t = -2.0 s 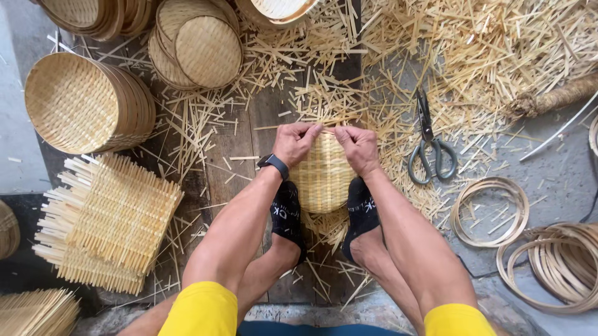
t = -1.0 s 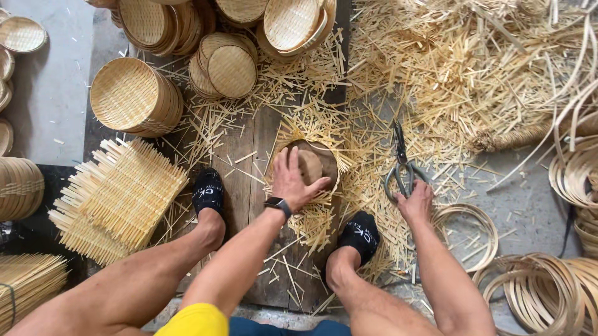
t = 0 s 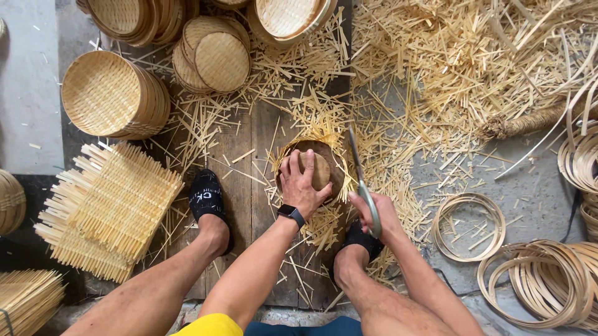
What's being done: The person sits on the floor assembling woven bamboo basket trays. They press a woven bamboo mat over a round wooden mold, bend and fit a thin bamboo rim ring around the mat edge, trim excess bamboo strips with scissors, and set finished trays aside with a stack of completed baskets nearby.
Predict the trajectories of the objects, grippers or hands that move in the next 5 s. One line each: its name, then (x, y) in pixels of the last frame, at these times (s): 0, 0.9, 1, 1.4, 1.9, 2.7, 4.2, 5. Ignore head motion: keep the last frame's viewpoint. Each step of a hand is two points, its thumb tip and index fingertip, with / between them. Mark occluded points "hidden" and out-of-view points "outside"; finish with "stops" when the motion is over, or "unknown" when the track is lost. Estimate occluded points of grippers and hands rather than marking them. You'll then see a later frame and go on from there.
large metal scissors: (362, 187) (359, 175) (365, 177) (359, 175) (366, 177) (362, 174) (377, 177) (383, 171)
round wooden mold: (312, 171) (311, 188) (306, 186) (310, 186) (312, 189) (317, 189) stops
round woven bamboo tray: (312, 172) (311, 190) (306, 188) (311, 188) (312, 191) (318, 191) (321, 192) (322, 195)
left hand: (329, 188)/(311, 151) (325, 214)/(328, 171) (322, 213)/(321, 172) (328, 208)/(321, 169) (322, 219)/(334, 184) (332, 218)/(334, 176) (336, 219)/(338, 174) (341, 225)/(336, 173)
right hand: (352, 196)/(360, 211) (375, 182)/(384, 182) (383, 185)/(390, 186) (380, 189)/(386, 185) (386, 190)/(394, 185) (395, 190)/(397, 185) (387, 192)/(405, 180) (399, 182)/(413, 180)

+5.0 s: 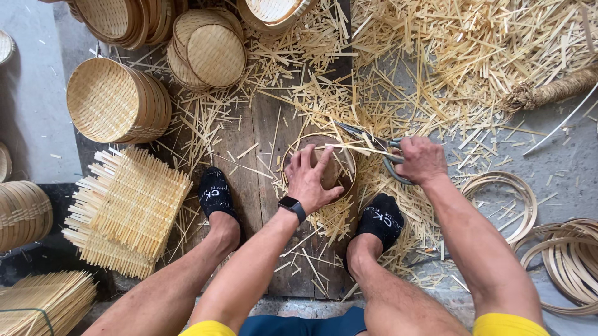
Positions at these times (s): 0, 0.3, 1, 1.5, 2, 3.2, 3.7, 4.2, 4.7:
large metal scissors: (378, 144) (365, 146) (433, 113) stops
round wooden mold: (320, 165) (325, 174) (332, 173) (332, 173) (331, 174) (348, 156) (387, 166) (356, 148) (338, 153)
round woven bamboo tray: (320, 166) (324, 175) (334, 170) (339, 171) (335, 174) (339, 147) (290, 142) (251, 81) outside
left hand: (338, 192)/(330, 146) (331, 197)/(346, 159) (334, 129)/(324, 126) (328, 120)/(322, 119) (304, 161)/(297, 158) (329, 164)/(327, 142) (262, 108)/(253, 111) (261, 143)/(271, 128) (65, 96)/(66, 83)
right hand: (394, 152)/(406, 150) (391, 157)/(397, 147) (361, 161)/(365, 157) (364, 163)/(368, 161) (365, 180)/(366, 182) (339, 171)/(357, 148) (413, 175)/(390, 161) (379, 154)/(371, 141) (382, 139)/(370, 148)

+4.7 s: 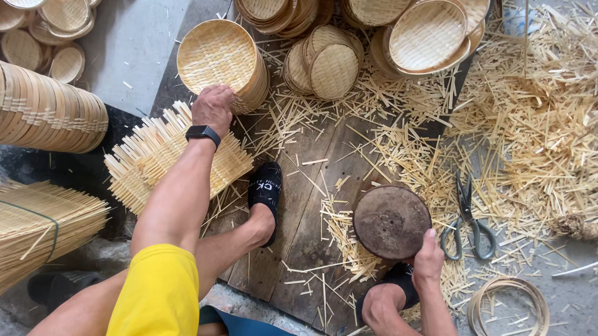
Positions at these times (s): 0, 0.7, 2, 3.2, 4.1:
round woven bamboo tray: (217, 58) (213, 37) (213, 32) stops
woven bamboo mat: (192, 157) (192, 157) (385, 196) (374, 167) (374, 167)
thin bamboo rim ring: (508, 313) (508, 313) (508, 313) (570, 324) outside
left hand: (227, 98)/(233, 90) (226, 79)/(225, 64) (392, 263)/(411, 246) (355, 171)/(327, 143) (482, 244)/(473, 260)
right hand: (435, 230)/(417, 229) (425, 221)/(417, 217) (439, 225)/(438, 216) (505, 307)/(520, 311) (515, 284)/(533, 270)

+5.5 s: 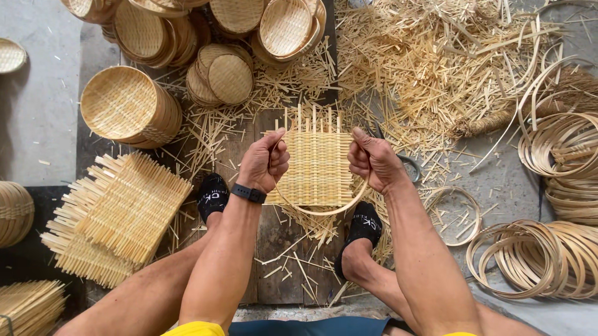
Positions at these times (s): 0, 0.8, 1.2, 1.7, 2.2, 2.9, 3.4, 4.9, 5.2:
large metal scissors: (397, 157) (397, 157) (397, 157) (397, 157) (397, 157) (397, 157) (397, 157) (364, 185) (359, 174)
woven bamboo mat: (315, 165) (315, 165) (315, 165) (315, 165) (303, 159) (298, 164) (299, 170) (314, 168) (313, 166)
thin bamboo rim ring: (318, 173) (301, 161) (296, 169) (293, 161) (288, 148) (284, 130) (294, 147) (324, 150) (321, 149)
left hand: (278, 129)/(277, 144) (275, 160)/(271, 156) (272, 165)/(265, 160) (270, 160)/(265, 157) (297, 132)/(296, 122) (295, 119)/(293, 123) (307, 148)/(299, 131) (334, 170)/(305, 141) (333, 171)/(305, 142)
right hand: (360, 129)/(360, 151) (334, 164)/(336, 158) (329, 165)/(332, 160) (326, 164)/(331, 157) (278, 199)/(282, 156) (296, 130)/(295, 129) (345, 118)/(336, 121) (361, 195)/(378, 189) (366, 176)/(375, 176)

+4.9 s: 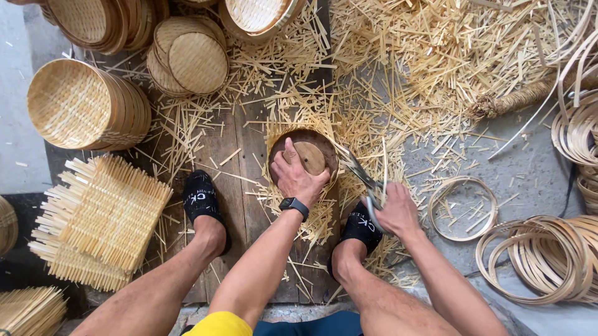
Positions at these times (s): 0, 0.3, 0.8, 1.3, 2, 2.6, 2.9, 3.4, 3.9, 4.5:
large metal scissors: (367, 181) (360, 165) (360, 159) (357, 159) (361, 159) (357, 153) (360, 157) (365, 153) (355, 155) (346, 155)
round wooden mold: (305, 161) (304, 160) (303, 166) (302, 167) (304, 172) (308, 173) (304, 174) (300, 171) (299, 170) (302, 175)
woven bamboo mat: (304, 163) (303, 161) (302, 167) (302, 168) (302, 172) (307, 173) (303, 174) (300, 171) (300, 170) (301, 175)
thin bamboo rim ring: (304, 163) (302, 161) (301, 167) (302, 168) (303, 172) (307, 173) (303, 174) (300, 171) (299, 170) (301, 175)
left hand: (327, 170)/(288, 137) (326, 172)/(288, 137) (318, 187)/(300, 139) (329, 183)/(299, 142) (304, 202)/(322, 158) (328, 194)/(319, 151) (312, 202)/(323, 162) (321, 184)/(294, 148) (317, 191)/(311, 153) (307, 199)/(320, 166)
right hand: (362, 200)/(383, 191) (369, 173)/(380, 172) (372, 170)/(385, 163) (366, 171)/(383, 162) (374, 163)/(383, 160) (372, 159)/(379, 154) (374, 162)/(384, 155) (371, 169)/(390, 157) (366, 160)/(380, 154) (361, 163)/(375, 155)

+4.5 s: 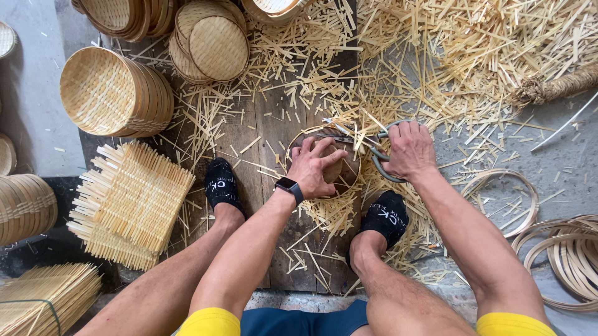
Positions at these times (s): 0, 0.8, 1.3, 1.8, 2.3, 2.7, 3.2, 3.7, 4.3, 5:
large metal scissors: (371, 143) (395, 133) (436, 125) stops
round wooden mold: (324, 163) (321, 162) (333, 165) (333, 165) (332, 165) (331, 161) (333, 161) (348, 170) (390, 163) (364, 159)
woven bamboo mat: (323, 163) (321, 162) (331, 161) (338, 163) (334, 163) (333, 161) (331, 158) (340, 153) (296, 142) (90, 68)
thin bamboo rim ring: (323, 163) (321, 162) (331, 161) (338, 163) (334, 163) (333, 161) (331, 158) (339, 155) (296, 142) (90, 68)
left hand: (329, 188)/(344, 154) (329, 186)/(341, 146) (321, 124)/(310, 119) (338, 120)/(329, 117) (305, 154)/(302, 153) (309, 175)/(310, 174) (308, 175)/(309, 167) (325, 142)/(331, 139) (317, 174)/(319, 154) (128, 102)/(130, 97)
right hand: (387, 151)/(403, 143) (405, 148)/(417, 152) (376, 158)/(382, 153) (365, 149)/(369, 149) (365, 172)/(367, 173) (360, 181)/(359, 181) (363, 172)/(374, 168) (350, 183)/(360, 160) (413, 176)/(396, 158) (388, 165)/(375, 151)

